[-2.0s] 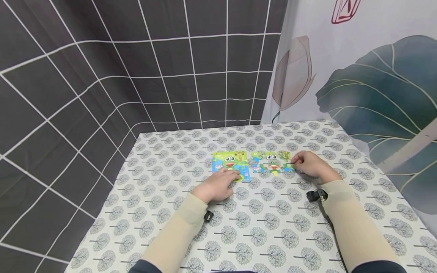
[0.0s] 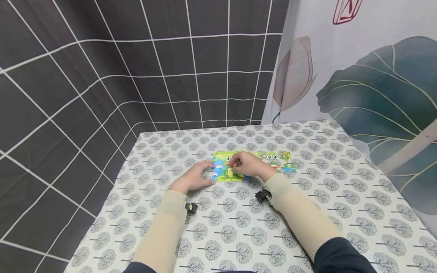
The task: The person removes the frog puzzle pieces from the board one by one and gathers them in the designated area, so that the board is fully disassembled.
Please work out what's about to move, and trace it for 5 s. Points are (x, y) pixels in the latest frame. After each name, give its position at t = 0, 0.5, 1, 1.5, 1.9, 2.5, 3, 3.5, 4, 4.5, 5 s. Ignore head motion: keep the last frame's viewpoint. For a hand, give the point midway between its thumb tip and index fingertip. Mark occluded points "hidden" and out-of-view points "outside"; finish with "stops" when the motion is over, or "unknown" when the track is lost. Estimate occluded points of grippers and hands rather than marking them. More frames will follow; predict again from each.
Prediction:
blue puzzle corner piece with pink lotus: (218, 174) (218, 174) (219, 174) (220, 173) (220, 173) (220, 173) (221, 172) (227, 171) (238, 173) (252, 176) (260, 180)
right hand: (234, 170) (229, 174) (227, 175) (227, 174) (227, 173) (228, 172) (230, 171) (236, 170) (248, 172) (261, 177) (270, 181)

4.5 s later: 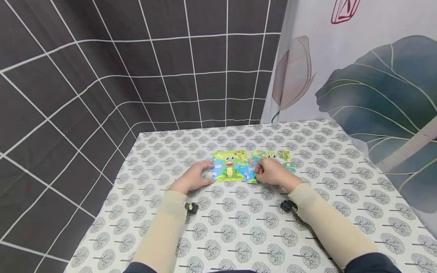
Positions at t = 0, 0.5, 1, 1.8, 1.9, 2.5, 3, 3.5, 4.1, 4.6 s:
blue puzzle corner piece with pink lotus: (251, 176) (260, 180) (260, 181) stops
right hand: (261, 177) (269, 180) (270, 181) (269, 181) (269, 181) (263, 175) (245, 172) (238, 173) (235, 175) (236, 176)

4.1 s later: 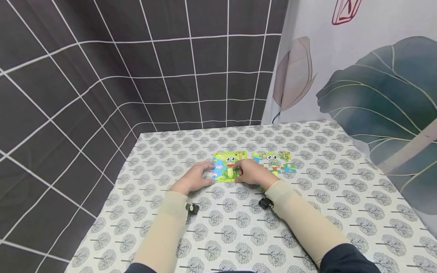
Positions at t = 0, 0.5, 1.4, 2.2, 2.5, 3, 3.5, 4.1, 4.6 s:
green frog belly puzzle piece: (230, 174) (231, 174) (231, 173) (231, 173) (231, 172) (231, 172) (233, 171) (248, 168) (264, 169)
right hand: (236, 176) (236, 177) (236, 176) (238, 174) (238, 173) (240, 173) (241, 170) (258, 169) (274, 169)

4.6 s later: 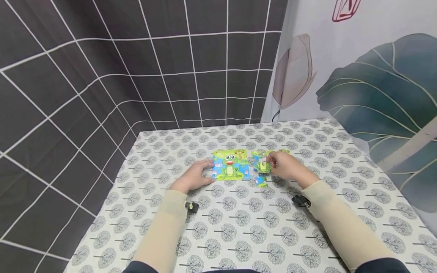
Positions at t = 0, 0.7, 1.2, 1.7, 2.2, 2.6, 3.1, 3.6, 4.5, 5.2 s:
green frog belly puzzle piece: (264, 168) (276, 175) (276, 178) stops
blue puzzle corner piece with green lily pad: (243, 173) (243, 173) (243, 173) (243, 173) (243, 173) (243, 173) (243, 173) (243, 173) (241, 171) (255, 170)
right hand: (274, 168) (287, 176) (288, 180) (287, 181) (287, 180) (274, 173) (253, 170) (246, 171) (247, 171) (263, 167)

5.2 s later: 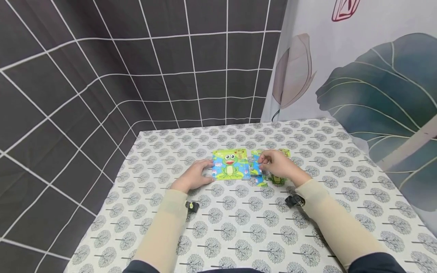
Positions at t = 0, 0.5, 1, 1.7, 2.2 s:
blue puzzle corner piece with green lily pad: (255, 169) (268, 170) (280, 171) (292, 177) (293, 178)
right hand: (263, 167) (276, 169) (289, 170) (300, 175) (301, 177)

